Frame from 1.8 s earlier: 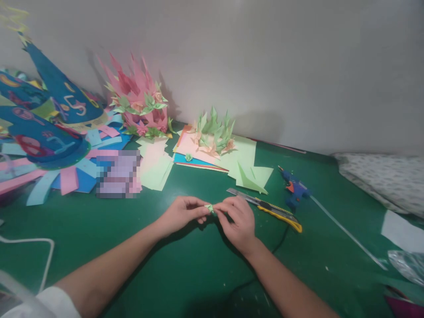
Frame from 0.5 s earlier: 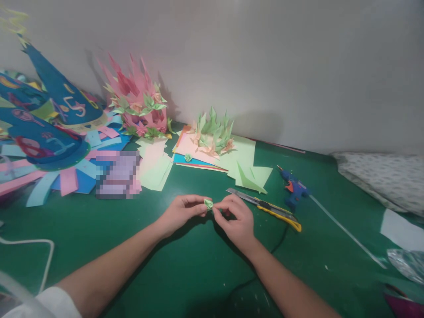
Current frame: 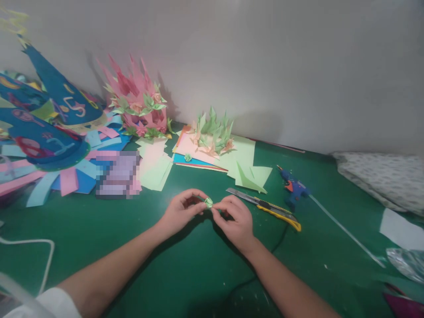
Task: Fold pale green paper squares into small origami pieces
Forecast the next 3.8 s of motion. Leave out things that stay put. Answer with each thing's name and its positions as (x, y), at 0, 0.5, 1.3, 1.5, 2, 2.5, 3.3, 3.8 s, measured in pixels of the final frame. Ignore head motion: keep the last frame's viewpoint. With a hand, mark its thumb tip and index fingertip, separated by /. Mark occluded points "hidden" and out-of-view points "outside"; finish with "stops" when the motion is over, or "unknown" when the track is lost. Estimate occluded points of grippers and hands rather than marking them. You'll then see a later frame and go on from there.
small pale green origami flower: (209, 203) (208, 208) (209, 206) (209, 205) (204, 211) (203, 211) (203, 188) (195, 162)
left hand: (208, 205)/(207, 200) (208, 207)/(210, 203) (209, 207)/(208, 202) (209, 211)/(211, 201) (208, 203)/(211, 213) (207, 202)/(206, 217) (194, 186)/(202, 187) (201, 195)/(205, 193)
right hand: (215, 209)/(212, 210) (213, 215)/(209, 215) (214, 209)/(211, 210) (215, 207)/(211, 208) (210, 215)/(207, 213) (208, 214)/(206, 214) (210, 188)/(207, 191) (200, 157)/(197, 155)

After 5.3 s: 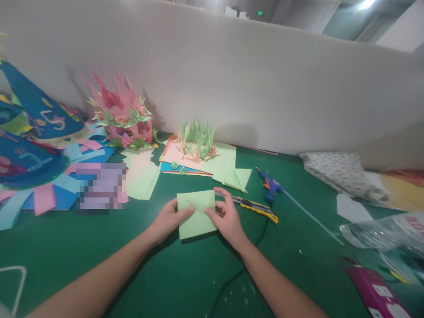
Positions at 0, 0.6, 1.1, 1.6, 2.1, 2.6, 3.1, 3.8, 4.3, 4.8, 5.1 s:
pale green paper square: (197, 214) (190, 211) (192, 213) (197, 208) (198, 209) (191, 206) (192, 216) (203, 207) (202, 208) (199, 207) (206, 210)
left hand: (195, 208)/(196, 201) (188, 197)/(188, 197) (192, 205)/(189, 196) (195, 212)/(190, 208) (191, 202)/(185, 200) (185, 194)/(178, 190) (190, 203)/(183, 186) (202, 222)/(201, 215) (193, 208)/(190, 212) (190, 204)/(186, 206) (196, 210)/(191, 208)
right hand: (207, 209)/(215, 191) (209, 221)/(192, 216) (201, 225)/(189, 217) (205, 213)/(201, 213) (210, 216)/(206, 204) (209, 217)/(199, 213) (203, 223)/(191, 213) (201, 218)/(200, 219) (199, 219)/(201, 216) (205, 217)/(215, 190) (203, 215)/(208, 215)

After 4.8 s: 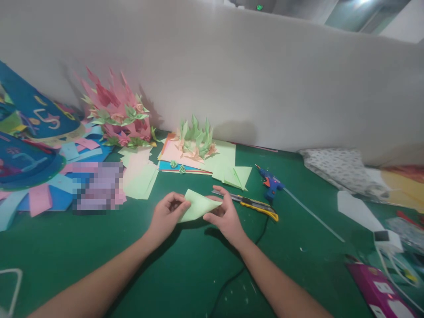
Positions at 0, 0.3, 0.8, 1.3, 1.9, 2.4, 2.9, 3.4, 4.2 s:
pale green paper square: (198, 206) (206, 209) (204, 211) (204, 213) (203, 210) (203, 210) (200, 205) (199, 206) (192, 200)
left hand: (189, 203)/(185, 205) (195, 209)/(190, 207) (196, 210)/(196, 206) (199, 211)/(195, 208) (195, 205)/(190, 211) (198, 209)/(192, 212) (194, 206)/(187, 211) (193, 204)/(186, 210) (186, 197)/(179, 202)
right hand: (205, 216)/(214, 188) (203, 214)/(207, 214) (203, 211)/(211, 215) (203, 211)/(210, 213) (202, 215)/(198, 207) (206, 208)/(206, 213) (205, 209)/(208, 219) (203, 209)/(205, 219) (199, 216)/(200, 230)

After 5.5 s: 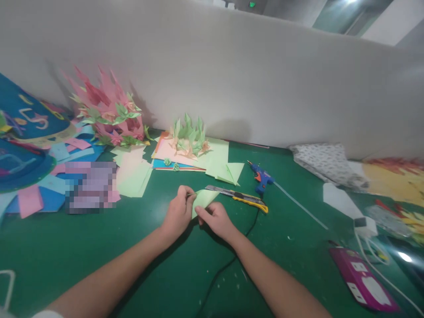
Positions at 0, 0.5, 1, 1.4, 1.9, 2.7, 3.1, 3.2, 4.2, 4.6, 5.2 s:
pale green paper square: (202, 201) (196, 204) (197, 197) (195, 202) (192, 203) (195, 199) stops
left hand: (193, 196)/(193, 196) (194, 198)/(190, 191) (201, 206)/(192, 186) (183, 189)/(180, 181) unknown
right hand: (196, 208)/(200, 224) (196, 208)/(201, 223) (199, 203)/(199, 215) (201, 201)/(201, 204) (200, 201)/(200, 205) (199, 203)/(199, 208) (200, 202)/(201, 207) (199, 202)/(201, 206) (199, 202)/(199, 207) (212, 191)/(211, 205) (200, 202)/(203, 210)

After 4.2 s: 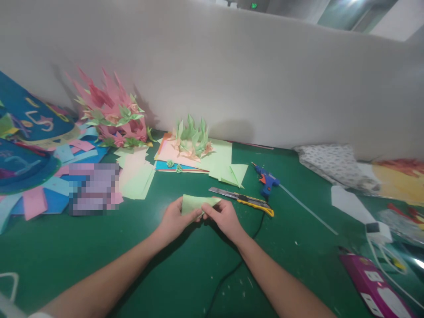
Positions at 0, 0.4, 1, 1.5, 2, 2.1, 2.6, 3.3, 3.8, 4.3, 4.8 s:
pale green paper square: (196, 203) (195, 203) (195, 202) (196, 202) (191, 199) (192, 199) (190, 199) (197, 188) (197, 193) (199, 203) (200, 205)
left hand: (203, 209)/(199, 208) (202, 208)/(198, 206) (201, 208)/(197, 206) (202, 211)/(198, 208) (197, 206)/(191, 195) (198, 207)/(191, 191) (195, 209)/(188, 186) (188, 202)/(181, 178) (185, 203)/(189, 200) (192, 201)/(190, 199) (196, 207)/(196, 207)
right hand: (203, 205)/(203, 210) (216, 194)/(215, 208) (203, 205)/(207, 214) (208, 202)/(211, 216) (220, 196)/(218, 192) (210, 202)/(210, 189) (207, 203)/(209, 205) (216, 196)/(216, 199) (218, 196)/(220, 189) (209, 203)/(208, 198) (205, 206)/(203, 202)

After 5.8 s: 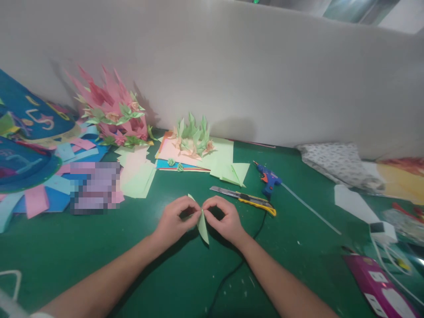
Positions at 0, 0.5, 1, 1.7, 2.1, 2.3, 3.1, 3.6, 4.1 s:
pale green paper square: (201, 221) (202, 222) (202, 224) (199, 219) (201, 222) (200, 220) (201, 223) (198, 215) (198, 212)
left hand: (198, 211)/(200, 214) (198, 213)/(200, 215) (198, 211)/(199, 213) (198, 207)/(198, 204) (201, 209)/(200, 207) (200, 208)/(197, 205) (201, 209)/(198, 206) (197, 204)/(193, 201) (194, 204)/(192, 201)

